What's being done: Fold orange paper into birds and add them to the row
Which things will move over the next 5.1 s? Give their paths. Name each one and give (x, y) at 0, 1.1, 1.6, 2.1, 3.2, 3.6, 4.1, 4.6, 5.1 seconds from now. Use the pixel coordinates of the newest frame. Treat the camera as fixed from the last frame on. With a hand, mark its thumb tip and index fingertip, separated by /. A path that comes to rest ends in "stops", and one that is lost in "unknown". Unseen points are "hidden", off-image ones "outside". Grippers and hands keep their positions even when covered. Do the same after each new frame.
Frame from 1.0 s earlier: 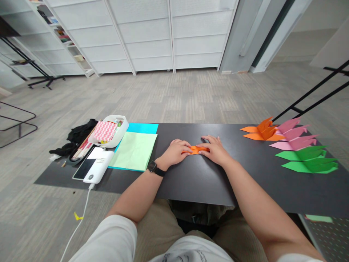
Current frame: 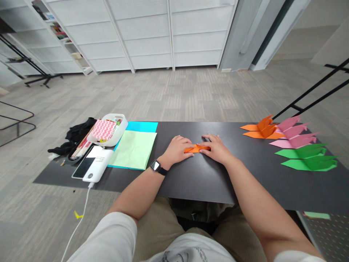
orange paper bird: (196, 148) (195, 149) (196, 148) (196, 147) (194, 139) (195, 144) stops
left hand: (194, 154)/(195, 149) (193, 147)/(192, 149) (192, 147)/(193, 148) (192, 147)/(195, 145) (193, 142)/(191, 143) (194, 145)/(194, 142) (196, 146)/(198, 144) (196, 145)/(196, 145) (196, 144)/(192, 147)

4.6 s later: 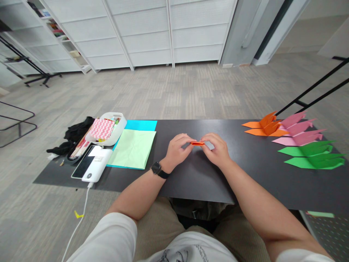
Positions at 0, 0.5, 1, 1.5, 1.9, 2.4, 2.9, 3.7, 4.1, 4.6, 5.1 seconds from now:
orange paper bird: (198, 143) (196, 142) (197, 146) (196, 146) (197, 147) (198, 149) (196, 151) (196, 154) (197, 154) (198, 152) (197, 149)
left hand: (196, 144)/(196, 144) (196, 143)/(191, 146) (193, 142)/(192, 143) (189, 144)/(195, 145) (195, 150)/(197, 146) (196, 149)/(197, 147) (196, 149)/(197, 144) (194, 150)/(197, 139) (195, 150)/(198, 139) (196, 148)/(199, 141) (193, 153)/(199, 150)
right hand: (201, 144)/(200, 145) (199, 143)/(201, 145) (201, 143)/(200, 143) (202, 145)/(197, 146) (203, 146)/(198, 146) (201, 148)/(198, 147) (200, 149)/(194, 144) (198, 150)/(193, 141) (198, 151)/(193, 146) (199, 150)/(194, 145) (206, 147)/(196, 143)

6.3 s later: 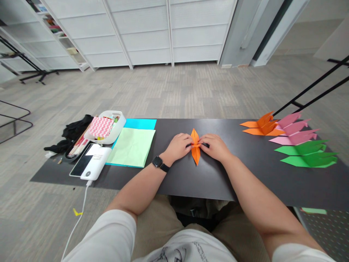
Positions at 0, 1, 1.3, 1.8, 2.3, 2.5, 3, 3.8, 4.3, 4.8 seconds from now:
orange paper bird: (195, 147) (195, 150) (195, 150) (194, 150) (194, 150) (195, 151) (195, 150) (197, 139) (198, 142) (197, 143)
right hand: (201, 145)/(198, 146) (198, 146)/(198, 148) (197, 146)/(199, 147) (197, 146)/(195, 137) (197, 145)/(193, 141) (197, 145)/(193, 141) (198, 146)/(195, 141) (203, 140)/(199, 139) (204, 142)/(199, 141) (202, 141)/(200, 137)

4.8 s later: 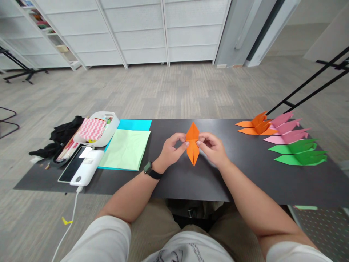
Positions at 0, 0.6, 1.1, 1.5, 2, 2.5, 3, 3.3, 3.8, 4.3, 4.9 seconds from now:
orange paper bird: (193, 144) (193, 149) (192, 148) (192, 142) (191, 141) (193, 138) (190, 131) (199, 132) (193, 143) (191, 140) (189, 138)
right hand: (197, 142)/(195, 138) (199, 140)/(195, 139) (196, 142)/(195, 143) (196, 144)/(194, 145) (195, 145)/(192, 145) (198, 143)/(195, 143) (200, 136)/(191, 146) (197, 139)/(196, 138) (195, 143)/(191, 141) (195, 142)/(194, 143) (193, 144)/(189, 137)

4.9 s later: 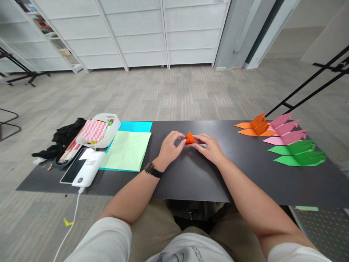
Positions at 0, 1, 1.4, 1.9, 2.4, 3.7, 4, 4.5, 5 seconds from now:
orange paper bird: (190, 139) (191, 146) (190, 149) (193, 149) (189, 143) (189, 149) (190, 151) stops
left hand: (184, 140)/(184, 139) (188, 146)/(188, 144) (190, 152)/(188, 146) (188, 148)/(187, 148) (186, 146)/(185, 144) (186, 143)/(187, 141) (189, 145)/(190, 143) stops
right hand: (193, 145)/(190, 138) (194, 146)/(193, 146) (193, 148)/(193, 145) (196, 145)/(195, 141) (191, 148)/(190, 144) (199, 141)/(194, 135) (201, 139)/(200, 131) (200, 141)/(200, 131) (201, 143)/(201, 140)

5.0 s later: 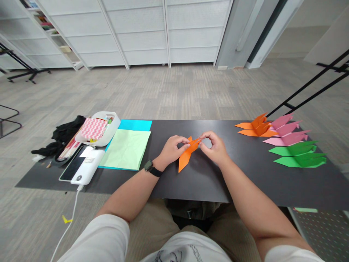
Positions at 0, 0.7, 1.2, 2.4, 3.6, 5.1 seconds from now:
right hand: (201, 143)/(201, 140) (201, 141)/(200, 142) (195, 145)/(194, 146) (192, 147)/(192, 144) (191, 148)/(190, 148) (194, 145)/(192, 144)

